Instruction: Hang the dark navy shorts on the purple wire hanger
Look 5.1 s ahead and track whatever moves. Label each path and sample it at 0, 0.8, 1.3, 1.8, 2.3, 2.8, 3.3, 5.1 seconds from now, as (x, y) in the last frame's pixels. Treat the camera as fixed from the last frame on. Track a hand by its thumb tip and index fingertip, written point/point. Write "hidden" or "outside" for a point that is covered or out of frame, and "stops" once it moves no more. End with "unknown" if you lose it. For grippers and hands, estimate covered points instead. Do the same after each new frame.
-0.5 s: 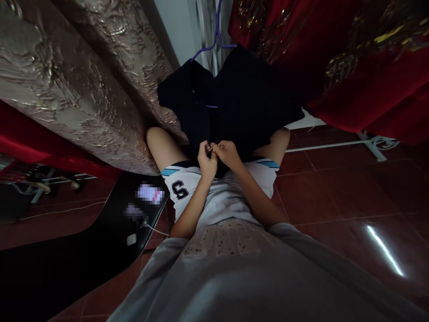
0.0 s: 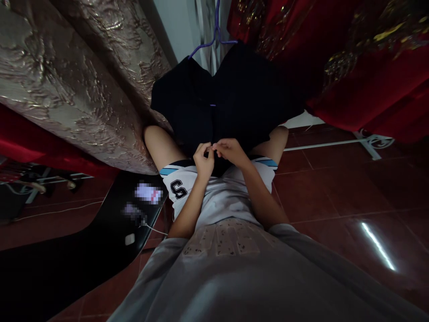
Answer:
dark navy shorts: (221, 106) (214, 107) (216, 106) (214, 106) (214, 96) (222, 101) (224, 108) (211, 117)
left hand: (214, 147)/(215, 148) (226, 152)/(226, 150) (225, 152)/(226, 151) (227, 154)/(227, 154) (221, 111)/(217, 102) (222, 108)/(222, 107) (225, 98)/(223, 92) (165, 104)/(176, 105)
right hand: (214, 145)/(214, 151) (234, 74)/(230, 82) (225, 106)/(227, 100) (220, 108)/(223, 101) (215, 102)/(217, 101) (226, 97)/(225, 96) (228, 69)/(225, 74) (224, 127)/(226, 132)

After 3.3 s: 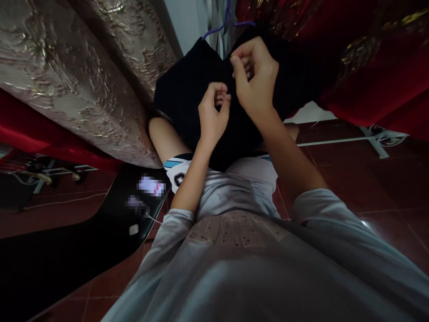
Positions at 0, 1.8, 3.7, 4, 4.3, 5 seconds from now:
dark navy shorts: (231, 98) (216, 109) (262, 113) (238, 138) (225, 137) (217, 137)
left hand: (233, 87)/(231, 81) (168, 95)/(179, 96) (252, 128)/(249, 135) (241, 112)/(238, 121) (216, 117)/(223, 105) (184, 149)/(177, 144)
right hand: (238, 55)/(235, 60) (229, 120)/(231, 126) (259, 123)/(256, 127) (239, 120)/(229, 126) (218, 122)/(221, 121) (232, 99)/(239, 102)

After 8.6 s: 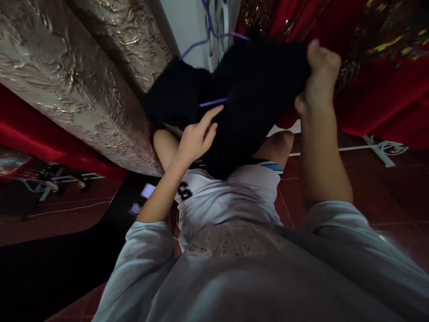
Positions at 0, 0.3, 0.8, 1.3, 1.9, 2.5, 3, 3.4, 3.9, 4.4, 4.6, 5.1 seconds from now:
dark navy shorts: (231, 103) (229, 123) (223, 113) (221, 111) (221, 112) (218, 115) (225, 120) (241, 111) (227, 153) (222, 147) (221, 147) (221, 138)
left hand: (219, 127)/(222, 111) (211, 135)/(204, 126) (217, 144)/(208, 143) (219, 151)/(210, 143) (221, 152)/(218, 143) (227, 145)/(223, 150) (234, 88)/(228, 94) unknown
right hand: (320, 30)/(304, 65) (305, 85)/(293, 92) (217, 140)/(219, 155) (223, 129)/(230, 144) (220, 141)/(225, 149) (231, 73)/(231, 92) (227, 96)/(231, 110) (216, 135)/(220, 143) (219, 141)/(220, 135) (224, 116)/(223, 110) (230, 114)/(230, 114) (245, 102)/(261, 111)

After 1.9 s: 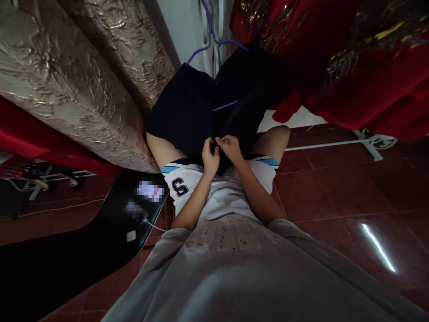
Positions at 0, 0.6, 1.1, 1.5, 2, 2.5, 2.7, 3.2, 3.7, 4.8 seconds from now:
dark navy shorts: (216, 106) (213, 109) (220, 113) (236, 104) (222, 148) (217, 142) (217, 142) (216, 133) (222, 132) (217, 127)
left hand: (217, 148)/(214, 138) (222, 140)/(219, 146) (228, 78)/(222, 85) unknown
right hand: (216, 136)/(221, 144) (226, 61)/(225, 83) (221, 87)/(226, 103) (211, 130)/(216, 138) (214, 136)/(215, 130) (219, 110)/(218, 104) (226, 108)/(226, 108) (240, 95)/(257, 105) (254, 94)/(271, 101) (271, 99)/(277, 75)

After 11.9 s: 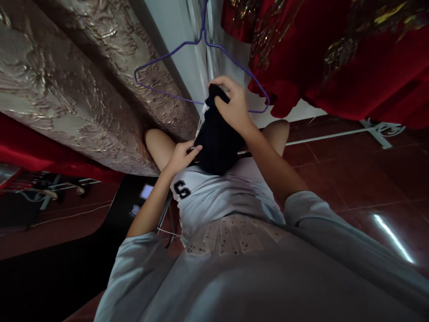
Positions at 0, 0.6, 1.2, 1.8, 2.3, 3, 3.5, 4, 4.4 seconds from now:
dark navy shorts: (218, 136) (236, 133) (216, 137) (226, 114) (229, 106) (191, 157) (191, 133) (222, 111) (213, 104)
purple wire hanger: (202, 64) (202, 64) (224, 56) (208, 37) (209, 28) (182, 130) (150, 83) (199, 43) (199, 43)
left hand: (205, 149)/(200, 154) (191, 144)/(192, 141) (176, 90)/(188, 69) (171, 51)/(159, 53) (202, 63)/(193, 37) (191, 143)/(197, 136) (142, 69)/(131, 59) (212, 130)/(213, 115) (198, 128)/(202, 124)
right hand: (210, 100)/(208, 96) (255, 91)/(271, 97) (249, 101)/(248, 97) unknown

